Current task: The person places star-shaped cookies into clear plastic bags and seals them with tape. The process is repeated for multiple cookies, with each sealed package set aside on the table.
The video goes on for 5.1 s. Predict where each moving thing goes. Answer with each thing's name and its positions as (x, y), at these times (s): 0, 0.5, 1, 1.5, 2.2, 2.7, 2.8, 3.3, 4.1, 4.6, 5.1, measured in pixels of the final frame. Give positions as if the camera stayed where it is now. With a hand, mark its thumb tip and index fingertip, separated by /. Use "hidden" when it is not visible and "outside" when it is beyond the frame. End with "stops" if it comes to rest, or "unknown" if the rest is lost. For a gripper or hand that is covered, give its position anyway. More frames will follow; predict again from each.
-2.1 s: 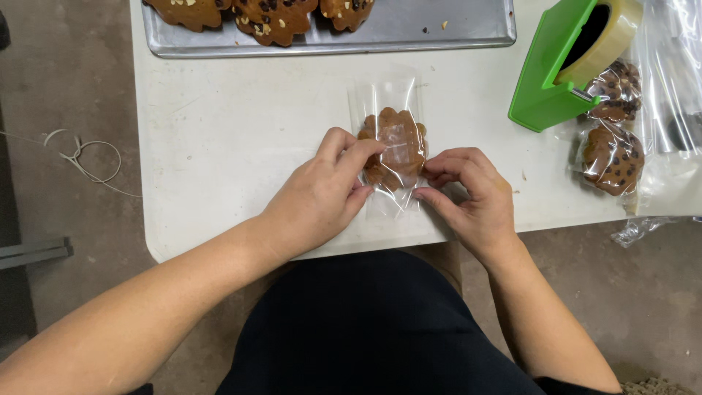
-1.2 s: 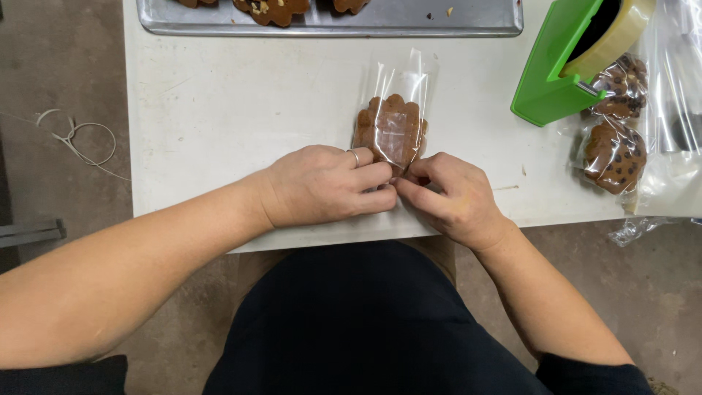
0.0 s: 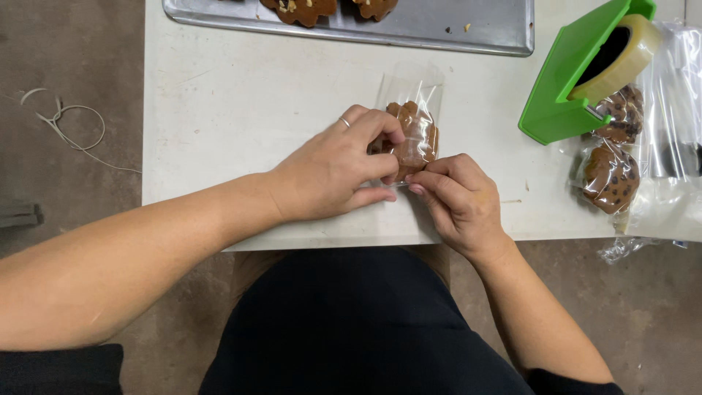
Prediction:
plastic-wrapped scalloped cookie: (408, 140) (412, 137) (417, 134) (417, 134) (407, 144) (415, 145) (410, 144) (390, 137) (392, 139) (393, 139) (387, 134)
left hand: (395, 197)/(382, 177) (395, 161)/(376, 161) (401, 161)/(381, 164) (400, 160)/(382, 162) (390, 160)/(376, 162) (388, 160)/(374, 159) (378, 156)/(365, 154) (350, 148)/(371, 118) (359, 181)/(386, 155) (366, 183)/(363, 194) (367, 178)/(360, 178)
right hand: (413, 183)/(409, 180) (498, 140)/(525, 132) (607, 104)/(595, 97) (554, 131)/(551, 137) (410, 180)/(424, 165) (417, 151)/(462, 117) (423, 102)/(436, 67) (437, 165)/(430, 146) (395, 183)/(426, 182) (394, 191)/(389, 191) (390, 194)/(391, 182)

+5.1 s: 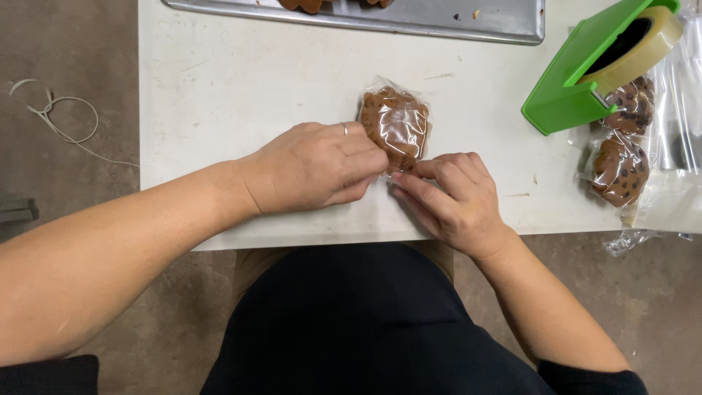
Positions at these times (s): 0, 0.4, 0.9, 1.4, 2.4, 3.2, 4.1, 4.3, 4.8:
plastic-wrapped scalloped cookie: (395, 128) (393, 126) (410, 123) (407, 123) (384, 130) (404, 129) outside (682, 100) (677, 94)
left hand: (374, 174)/(367, 174) (381, 169)/(364, 159) (392, 154)/(376, 160) (392, 157)/(375, 160) (393, 158)/(370, 161) (386, 140)/(370, 140) (438, 110)/(437, 106) (434, 107)/(433, 102) (432, 107)/(431, 105)
right hand: (397, 190)/(398, 177) (401, 170)/(403, 168) (626, 121)/(642, 108) (632, 93)/(626, 93) (410, 166)/(427, 156) (423, 125)/(448, 53) outside outside/(693, 109) (701, 126)/outside

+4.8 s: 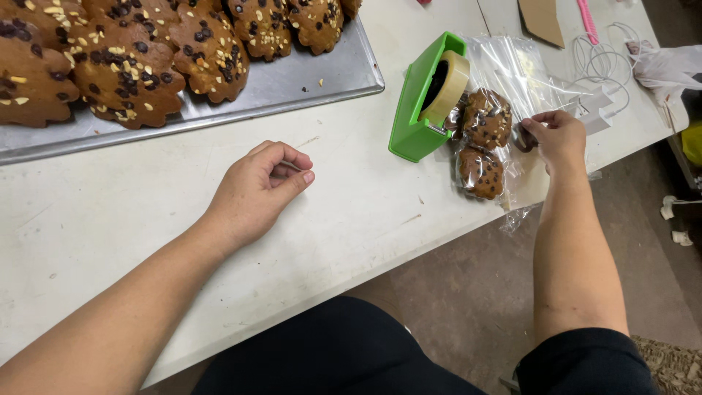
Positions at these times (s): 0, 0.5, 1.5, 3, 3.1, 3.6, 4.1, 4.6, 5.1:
scalloped brown cookie: (351, 7) (351, 7) (351, 7) (351, 7) (351, 7) outside (328, 41) (283, 206) (287, 211)
clear plastic wrapper: hidden (526, 97) (549, 81) (296, 198) (289, 198) (284, 197) (270, 217) (271, 214) (280, 218)
left hand: (308, 176)/(307, 174) (309, 177)/(312, 174) (311, 180)/(312, 176) (198, 206)/(198, 173) (211, 206)/(206, 168) (211, 210)/(202, 192) (195, 221)/(201, 194) (194, 254)/(192, 193) (250, 249)/(260, 211)
right hand: (525, 120)/(531, 122) (527, 104)/(543, 104) (609, 7)/(601, 0) (394, 178)/(394, 192) (377, 188)/(380, 165) outside (353, 24)/(327, 15) (299, 196)/(301, 165) (313, 211)/(312, 177)

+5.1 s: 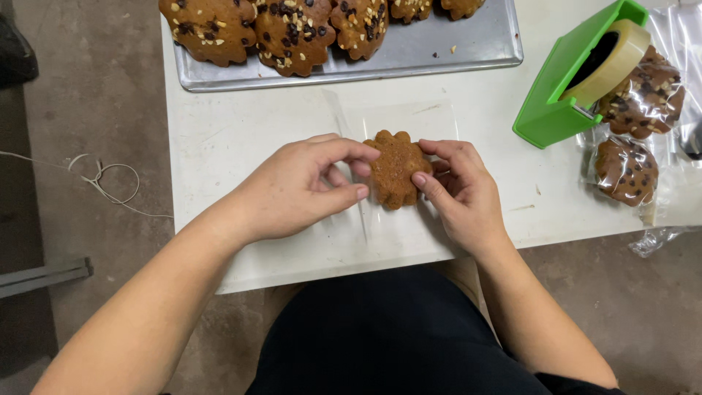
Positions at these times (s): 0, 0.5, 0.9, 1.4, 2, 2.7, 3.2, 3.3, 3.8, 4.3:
scalloped brown cookie: (394, 169) (407, 165) (407, 164) (407, 166) (401, 160) (408, 156) (403, 157) (399, 158) (392, 158) (376, 167)
clear plastic wrapper: (394, 169) (402, 167) (405, 168) (406, 168) (402, 159) (407, 161) (408, 162) (408, 162) (406, 163) (399, 165)
left hand: (363, 190)/(375, 160) (360, 234)/(400, 188) (356, 237)/(402, 185) (373, 238)/(411, 183) (401, 239)/(424, 170) (386, 167)/(424, 149) (382, 163)/(415, 154) (380, 165)/(412, 156) (379, 163)/(412, 154) (379, 165)/(413, 168)
right hand: (419, 173)/(424, 140) (422, 171)/(421, 148) (440, 163)/(436, 143) (460, 140)/(478, 115) (437, 156)/(436, 136) (459, 202)/(455, 153) (599, 99)/(578, 98) (599, 105)/(588, 99) (559, 135)/(554, 143) (448, 146)/(452, 94)

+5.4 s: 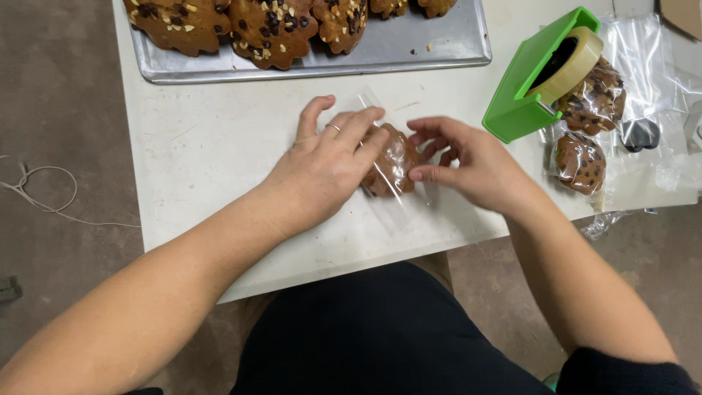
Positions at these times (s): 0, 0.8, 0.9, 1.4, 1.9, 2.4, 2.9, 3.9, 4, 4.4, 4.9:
scalloped brown cookie: (386, 161) (385, 173) (385, 173) (384, 175) (385, 176) (383, 172) (381, 173) (379, 164) (381, 164) (382, 159) (387, 154)
clear plastic wrapper: (386, 161) (384, 168) (384, 168) (385, 171) (388, 168) (389, 162) (388, 161) (383, 151) (384, 151) (385, 147) (387, 142)
left hand: (343, 156)/(382, 129) (356, 211)/(375, 168) (354, 207)/(378, 166) (348, 207)/(379, 175) (363, 218)/(384, 182) (356, 202)/(356, 214) (352, 221)/(342, 225) (362, 207)/(351, 207) (366, 205)/(350, 203) (364, 224)/(360, 193) (381, 182)/(363, 188)
right hand: (412, 178)/(409, 125) (406, 209)/(428, 195) (403, 212)/(426, 196) (420, 210)/(419, 195) (390, 223)/(415, 201) (377, 222)/(384, 219) (381, 239)/(369, 221) (385, 238)/(379, 211) (385, 226)/(381, 207) (386, 202)/(386, 201) (395, 185)/(413, 174)

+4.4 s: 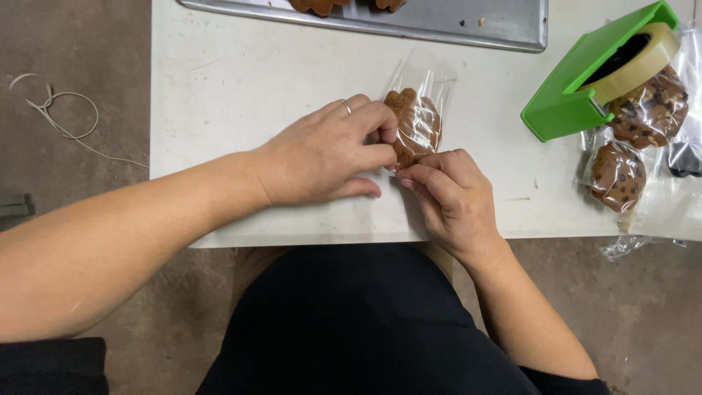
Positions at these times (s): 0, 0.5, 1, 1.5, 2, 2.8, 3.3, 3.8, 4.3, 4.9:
scalloped brown cookie: (409, 128) (415, 124) (435, 108) (433, 109) (435, 109) (429, 110) (431, 102) (425, 105) (407, 123) (417, 121)
clear plastic wrapper: (415, 116) (418, 111) (437, 98) (436, 98) (438, 99) (430, 91) (431, 88) (427, 96) (406, 135) (414, 131)
left hand: (376, 195)/(379, 161) (403, 153)/(383, 155) (419, 138)/(404, 139) (416, 138)/(404, 144) (418, 139)/(405, 137) (420, 133)/(410, 140) (432, 138)/(416, 135) (398, 129)/(387, 122) (357, 109)/(384, 88) (383, 150)/(400, 117)
right hand: (404, 176)/(404, 175) (417, 159)/(438, 151) (612, 91)/(585, 96) (609, 118)/(595, 121) (541, 166)/(541, 167) (439, 129)/(378, 60) (430, 118)/(378, 55) (432, 100)/(418, 8) (455, 122)/(454, 101) (428, 165)/(450, 153)

